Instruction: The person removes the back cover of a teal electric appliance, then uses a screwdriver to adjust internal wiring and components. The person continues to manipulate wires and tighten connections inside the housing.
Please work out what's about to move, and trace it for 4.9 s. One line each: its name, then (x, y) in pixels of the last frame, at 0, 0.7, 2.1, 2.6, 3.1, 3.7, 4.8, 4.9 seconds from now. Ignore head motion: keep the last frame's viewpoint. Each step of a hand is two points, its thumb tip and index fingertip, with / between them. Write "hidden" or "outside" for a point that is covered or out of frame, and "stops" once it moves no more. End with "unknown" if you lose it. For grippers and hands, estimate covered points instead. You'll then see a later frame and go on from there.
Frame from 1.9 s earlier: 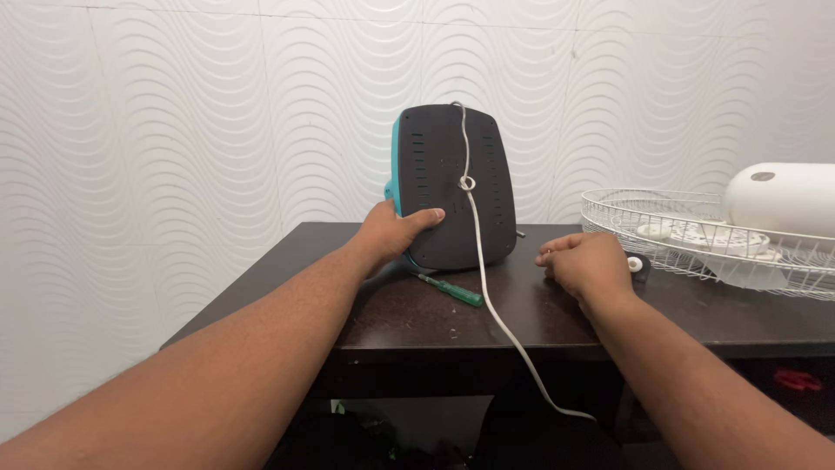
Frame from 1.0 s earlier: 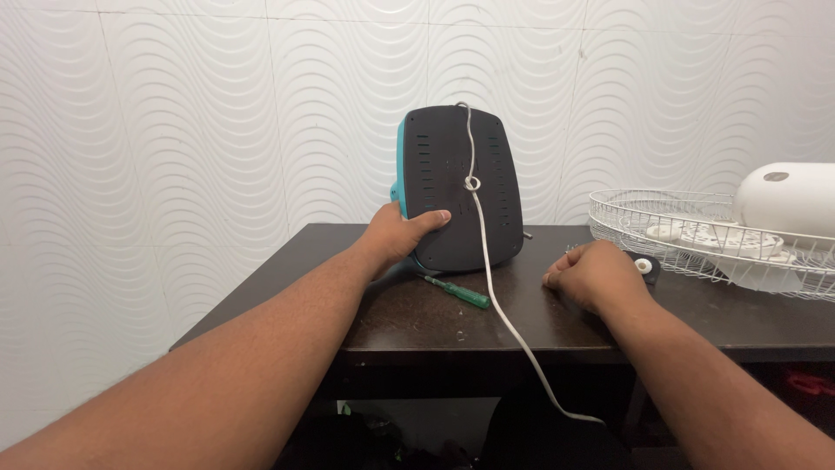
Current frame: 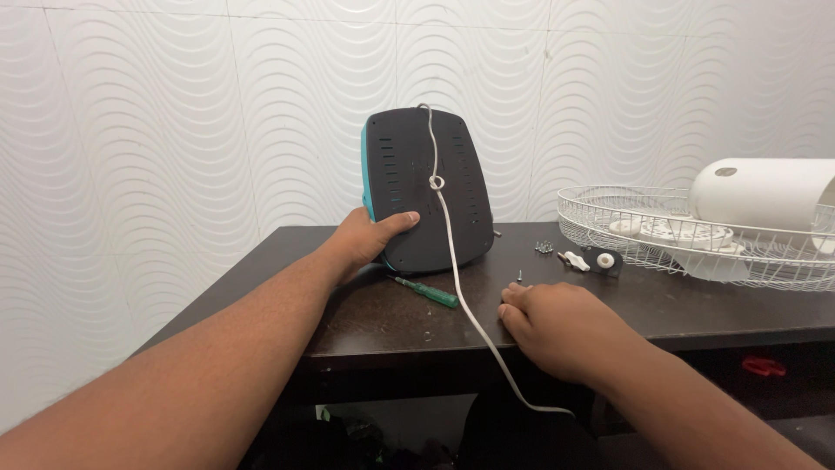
black vented back cover: (428, 191) (426, 192) (424, 190) (429, 191) (426, 191) (423, 192) (387, 187) (376, 188)
white power cord: (457, 277) (457, 277) (457, 277) (457, 277) (457, 277) (457, 277) (526, 255) (526, 257)
left hand: (414, 218)/(405, 224) (414, 220)/(403, 226) (412, 219)/(402, 226) (416, 217)/(406, 223) (414, 219)/(404, 228) (407, 213)/(399, 217) (347, 183)/(331, 177) (335, 179)/(323, 173)
right hand: (507, 308)/(510, 297) (496, 295)/(504, 287) (513, 265)/(522, 274) (513, 259)/(527, 268) (518, 261)/(532, 270) (487, 229)/(489, 249) (517, 217)/(525, 212) (517, 216)/(524, 210)

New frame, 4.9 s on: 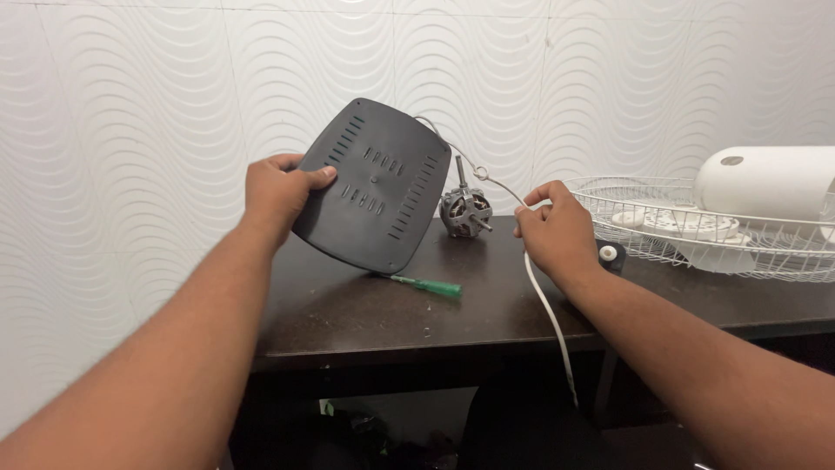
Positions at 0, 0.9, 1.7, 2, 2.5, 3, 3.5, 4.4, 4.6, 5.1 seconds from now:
black vented back cover: (374, 183) (386, 202) (358, 198) (354, 199) (361, 202) (364, 209) (378, 211) (365, 201) (353, 208) (523, 139)
teal fan base housing: hidden hidden hidden hidden (366, 163) (363, 199) (354, 201) hidden hidden (365, 206)
white power cord: (527, 255) (532, 361) stops
left hand: (331, 174)/(320, 168) (343, 183)/(274, 160) (299, 196)/(272, 199) (293, 198)/(275, 204) (266, 187)/(280, 212) (253, 192)/(276, 209) (257, 191)/(283, 212) (284, 178)/(281, 166) (270, 166)/(273, 161) (270, 153)/(299, 179)
right hand: (521, 209)/(528, 202) (440, 188)/(454, 179) (425, 210)/(456, 201) (425, 210)/(454, 203) (432, 211)/(462, 210) (438, 201)/(443, 213) (458, 184)/(458, 206) (431, 195)/(417, 208) (423, 217)/(404, 221) (556, 156)/(521, 159)

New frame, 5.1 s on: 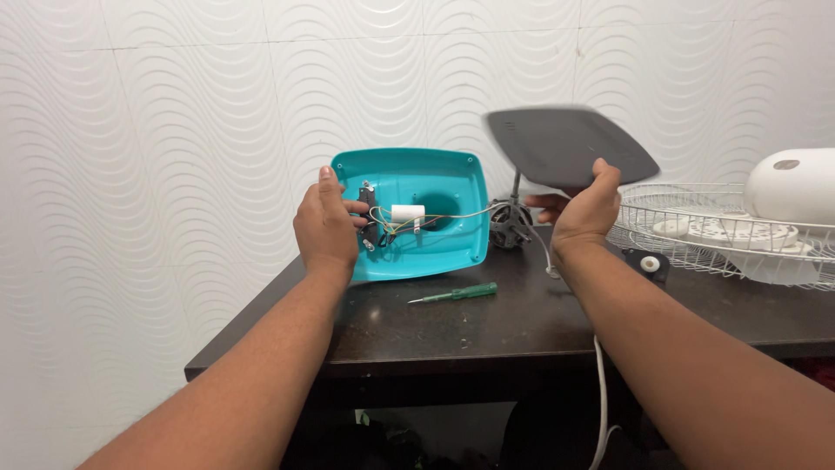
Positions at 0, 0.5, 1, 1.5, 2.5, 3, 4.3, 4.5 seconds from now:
black vented back cover: (570, 146) (633, 197) (650, 204) (660, 208) stops
green screwdriver: (455, 294) (455, 294) (455, 294) (455, 294) (448, 276) (470, 234) (462, 234) (461, 236)
left hand: (323, 167)/(348, 190) (329, 170)/(344, 205) (354, 198)/(353, 207) (419, 233)/(414, 215) (404, 219)/(400, 202) (409, 221)/(396, 210) (416, 237)/(409, 208) (420, 242)/(408, 206)
right hand: (603, 160)/(565, 164) (608, 167)/(575, 191) (590, 177)/(575, 201) (565, 177)/(567, 191) (452, 281)/(454, 286) (450, 229)/(449, 221) (444, 233)/(454, 231) (440, 234)/(448, 228)

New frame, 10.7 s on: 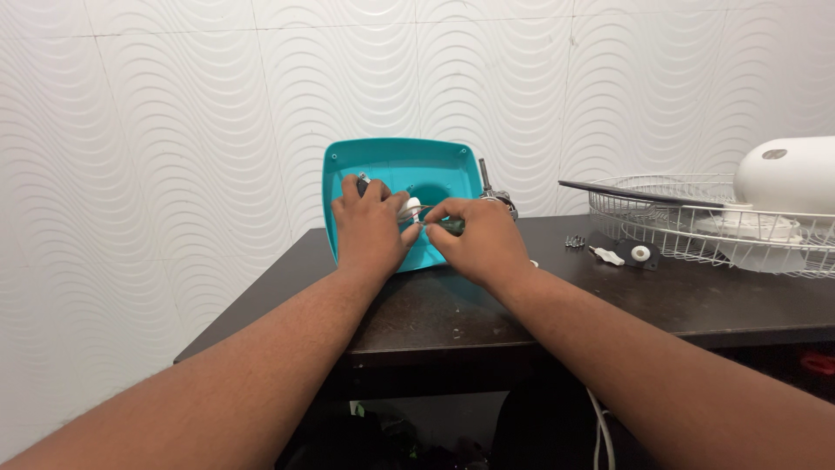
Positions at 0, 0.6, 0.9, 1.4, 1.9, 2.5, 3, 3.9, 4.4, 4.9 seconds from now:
left hand: (415, 229)/(405, 201) (415, 229)/(403, 201) (415, 229)/(404, 199) (415, 231)/(404, 195) (409, 228)/(412, 215) (414, 228)/(413, 220) stops

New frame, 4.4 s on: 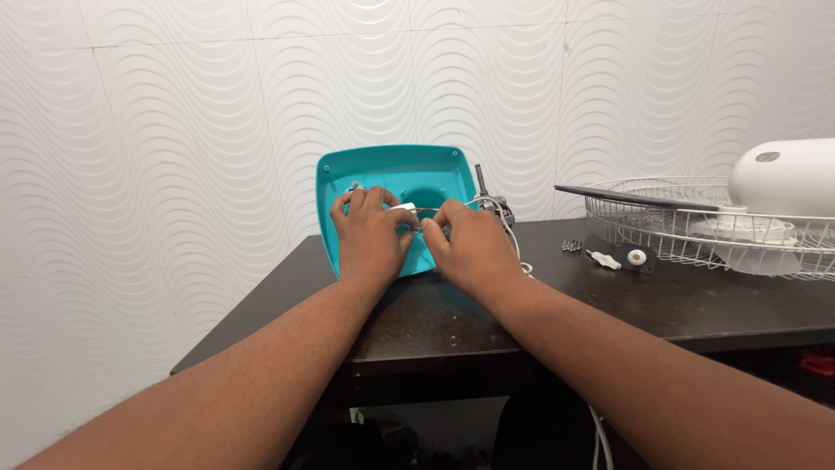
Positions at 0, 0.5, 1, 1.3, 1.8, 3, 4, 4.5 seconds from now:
green screwdriver: (444, 231) (440, 234) (440, 234) (442, 232) (441, 233) (434, 270) stops
white cylindrical capacitor: (404, 209) (408, 209) (408, 209) (407, 208) (408, 208) (414, 222) (421, 215) (422, 216)
left hand: (410, 233)/(413, 228) (411, 233)/(410, 229) (410, 234)/(410, 229) (411, 233)/(412, 228) (414, 234)/(410, 228) (433, 215)/(419, 220) (421, 211)/(422, 223) (418, 205)/(415, 222)
right hand: (422, 224)/(435, 227) (423, 239)/(427, 229) (425, 234)/(433, 224) (426, 228)/(440, 230) (424, 238)/(431, 237) (434, 219)/(439, 215) (514, 191)/(517, 190) (537, 260)/(560, 253)

